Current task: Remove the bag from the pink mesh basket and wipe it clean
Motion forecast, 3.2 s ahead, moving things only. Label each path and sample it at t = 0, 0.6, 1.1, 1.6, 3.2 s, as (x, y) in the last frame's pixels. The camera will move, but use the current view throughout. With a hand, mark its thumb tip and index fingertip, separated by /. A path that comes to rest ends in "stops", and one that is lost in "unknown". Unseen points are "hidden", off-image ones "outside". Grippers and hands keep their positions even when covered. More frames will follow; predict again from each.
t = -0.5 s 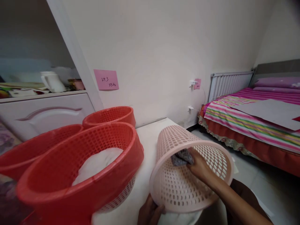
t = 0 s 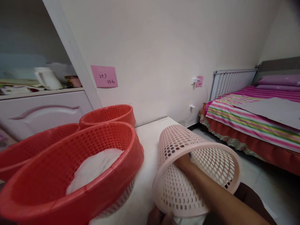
pink mesh basket: (191, 168) (191, 167) (197, 171) (197, 170) (200, 173)
blue-grey cleaning cloth: (185, 183) (186, 219) (182, 185) (180, 164) (186, 197)
right hand: (175, 155)/(172, 147) outside/(182, 213) (178, 152)/(176, 144) (185, 172)/(178, 161) (201, 214)/(187, 192)

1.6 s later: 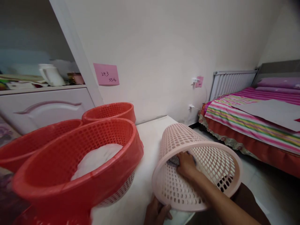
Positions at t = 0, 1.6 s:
blue-grey cleaning cloth: (177, 160) (181, 189)
left hand: (170, 204)/(169, 205) (172, 207)/(172, 216)
right hand: (181, 167)/(176, 157) (195, 204)/(183, 185)

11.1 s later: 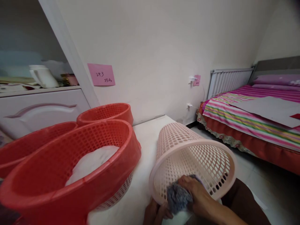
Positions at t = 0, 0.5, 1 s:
pink mesh basket: (188, 162) (196, 166) (200, 167)
left hand: (165, 202)/(168, 205) (171, 205)/(169, 205) (171, 205)/(173, 214)
right hand: (189, 203)/(179, 195) (182, 153)/(176, 147) (181, 161)/(176, 151)

